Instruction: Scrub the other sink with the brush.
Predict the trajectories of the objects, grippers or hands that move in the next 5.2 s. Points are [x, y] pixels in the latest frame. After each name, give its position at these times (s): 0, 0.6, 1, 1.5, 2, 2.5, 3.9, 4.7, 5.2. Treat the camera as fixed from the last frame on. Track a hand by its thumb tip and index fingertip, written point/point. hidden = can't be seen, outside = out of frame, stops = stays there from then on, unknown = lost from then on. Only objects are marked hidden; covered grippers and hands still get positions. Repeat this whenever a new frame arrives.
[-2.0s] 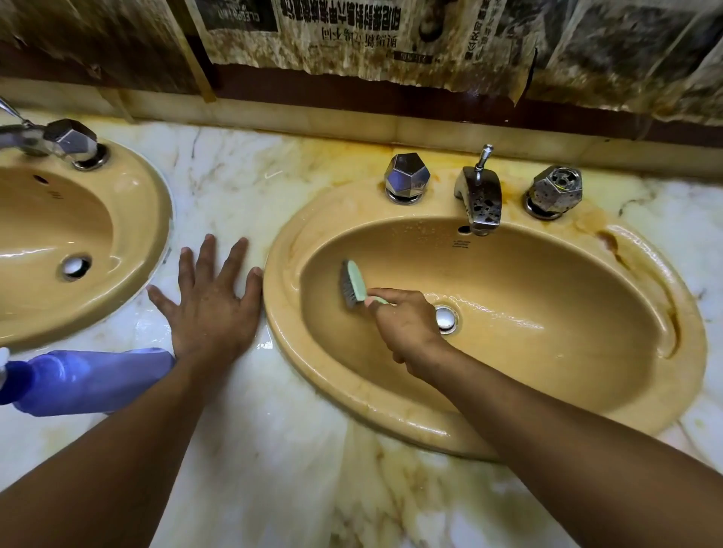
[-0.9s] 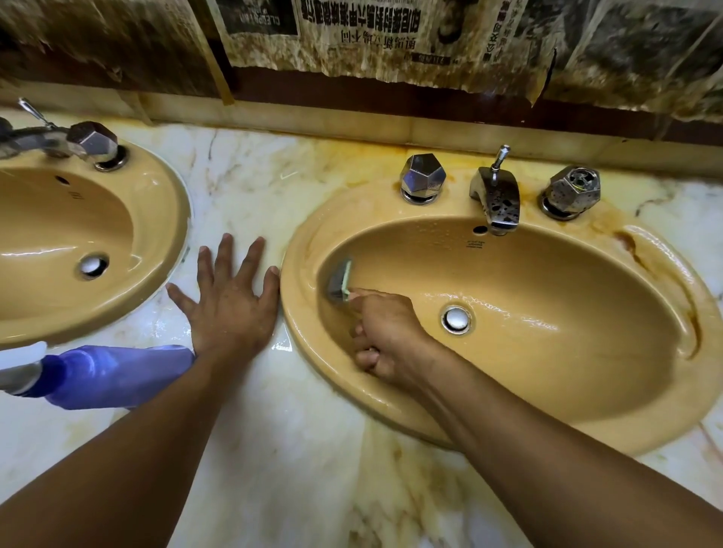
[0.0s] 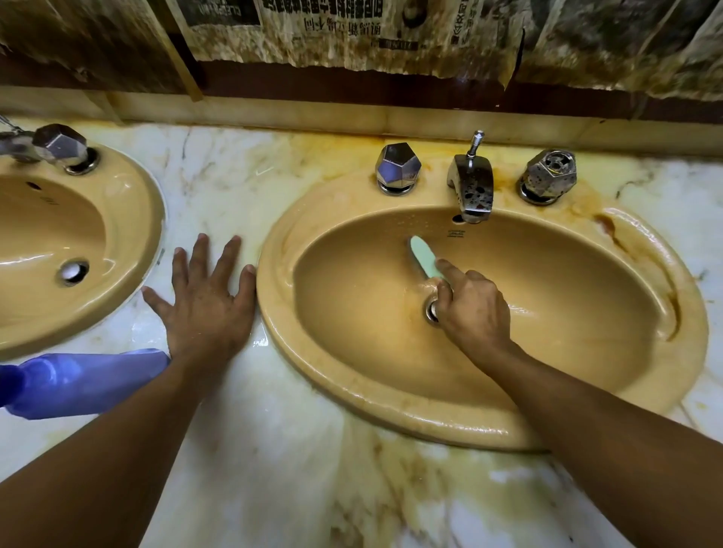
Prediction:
mint green scrub brush: [429, 266] [443, 280] [515, 319] [509, 373] [378, 363] [567, 316] [519, 190] [516, 193] [507, 216]
right hand: [441, 278]/[439, 257] [460, 282]/[446, 260] [532, 319]/[526, 310] [520, 370]/[520, 370] [397, 355]/[380, 358] [602, 322]/[578, 322] [536, 213]/[520, 212] [549, 202]/[526, 204] [540, 238]/[513, 234]

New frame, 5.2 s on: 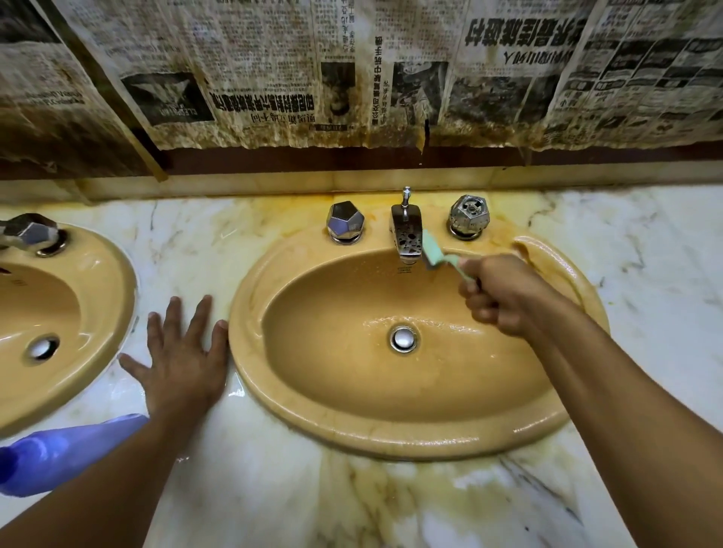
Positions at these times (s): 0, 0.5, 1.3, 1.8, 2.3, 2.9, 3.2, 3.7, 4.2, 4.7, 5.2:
mint green scrub brush: [437, 254] [424, 224] [413, 214] [427, 217] [417, 217] [387, 209] [416, 254] [413, 285] [355, 245] [378, 215] [377, 225]
left hand: [219, 326]/[203, 300] [222, 352]/[212, 321] [220, 344]/[209, 316] [219, 343]/[208, 314] [220, 346]/[209, 316] [219, 343]/[206, 313] [218, 344]/[207, 313] [290, 312]/[292, 316] [349, 264]/[355, 279] [369, 226]/[369, 225] [366, 230]/[368, 229]
right hand: [465, 270]/[444, 269] [444, 217]/[430, 217] [441, 191]/[425, 199] [457, 200]/[439, 210] [447, 189]/[434, 201] [406, 201]/[394, 201] [454, 239]/[433, 240] [439, 328]/[420, 304] [458, 340]/[462, 311] [605, 400]/[612, 370] [604, 400]/[617, 368]

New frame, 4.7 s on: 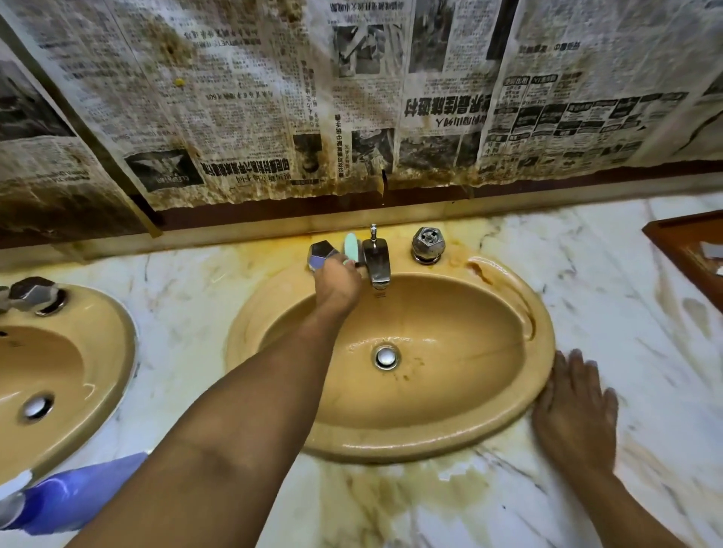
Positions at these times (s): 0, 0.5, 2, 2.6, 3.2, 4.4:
mint green scrub brush: [351, 251] [352, 259] [353, 263] [292, 271] [302, 259] [327, 279]
left hand: [345, 260]/[345, 259] [343, 264]/[344, 263] [343, 269]/[342, 260] [283, 266]/[285, 270] [300, 253]/[299, 258] [315, 285]/[315, 279]

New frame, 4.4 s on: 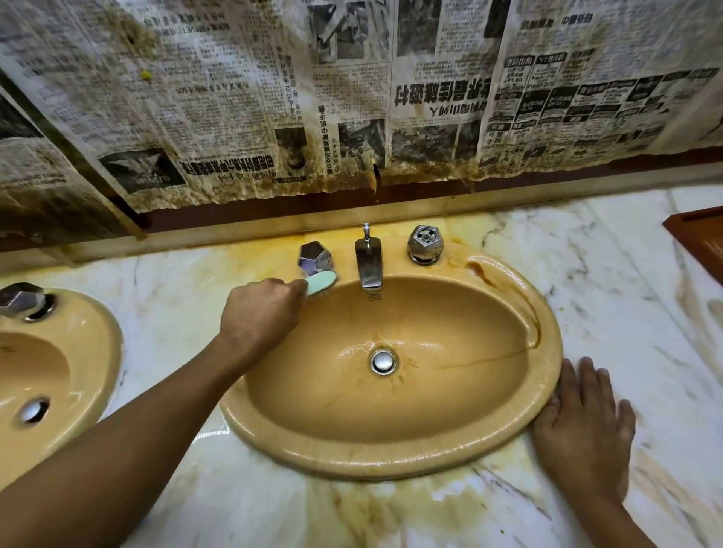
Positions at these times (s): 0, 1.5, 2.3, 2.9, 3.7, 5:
mint green scrub brush: [315, 284] [235, 314] [219, 337] [238, 314] [246, 412] [362, 489]
left hand: [302, 290]/[302, 283] [223, 324]/[228, 317] [204, 353]/[214, 347] [227, 328]/[234, 321] [223, 426]/[231, 408] [349, 519]/[343, 480]

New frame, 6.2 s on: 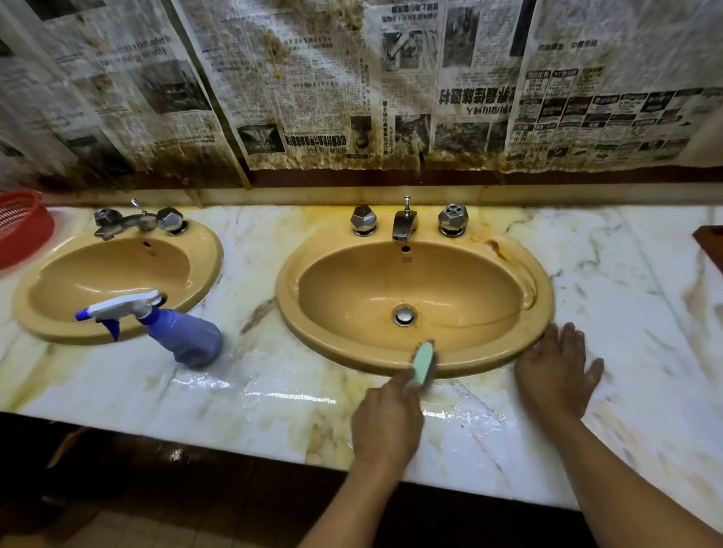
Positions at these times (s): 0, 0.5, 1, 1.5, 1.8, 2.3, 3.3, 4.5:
mint green scrub brush: [421, 368] [388, 320] [317, 366] [389, 384] [476, 378] [413, 368] [541, 351] [494, 354]
left hand: [412, 381]/[410, 365] [392, 369]/[343, 309] [295, 345]/[307, 306] [305, 347]/[320, 318] [338, 361]/[337, 337] [368, 372]/[361, 342] [404, 374]/[377, 346] [406, 376]/[392, 342]
right hand: [541, 351]/[552, 334] [382, 333]/[374, 356] [324, 381]/[331, 384] [407, 399]/[414, 407] [483, 394]/[494, 377] [424, 384]/[419, 383] [541, 370]/[521, 364] [513, 369]/[501, 345]

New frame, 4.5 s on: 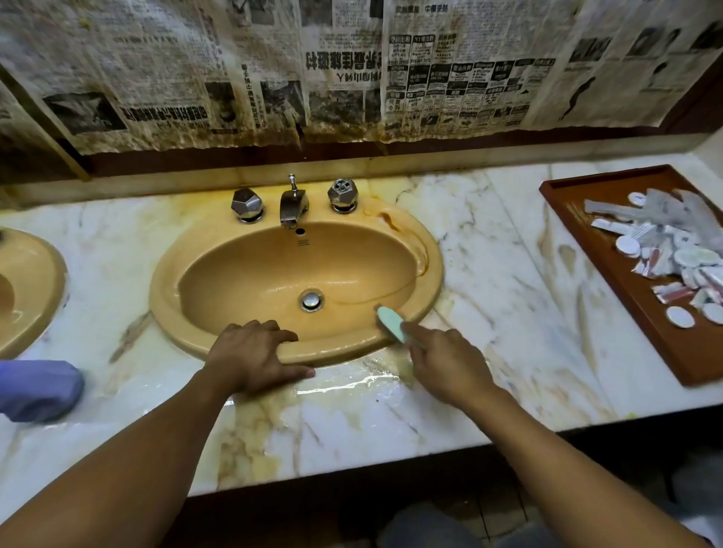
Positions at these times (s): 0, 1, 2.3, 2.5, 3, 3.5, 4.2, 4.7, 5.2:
mint green scrub brush: [395, 327] [429, 300] [435, 293] [437, 262] [433, 265] [454, 289] [455, 286] [449, 301] [421, 236]
left hand: [315, 367]/[298, 334] [315, 364]/[284, 345] [317, 361]/[291, 340] stops
right hand: [414, 337]/[401, 316] [445, 311]/[435, 295] [455, 297]/[441, 293] [452, 271]/[438, 269] [452, 263]/[436, 262] [471, 290]/[459, 289] [472, 287]/[460, 287] [465, 312]/[451, 308] [435, 241]/[425, 245]

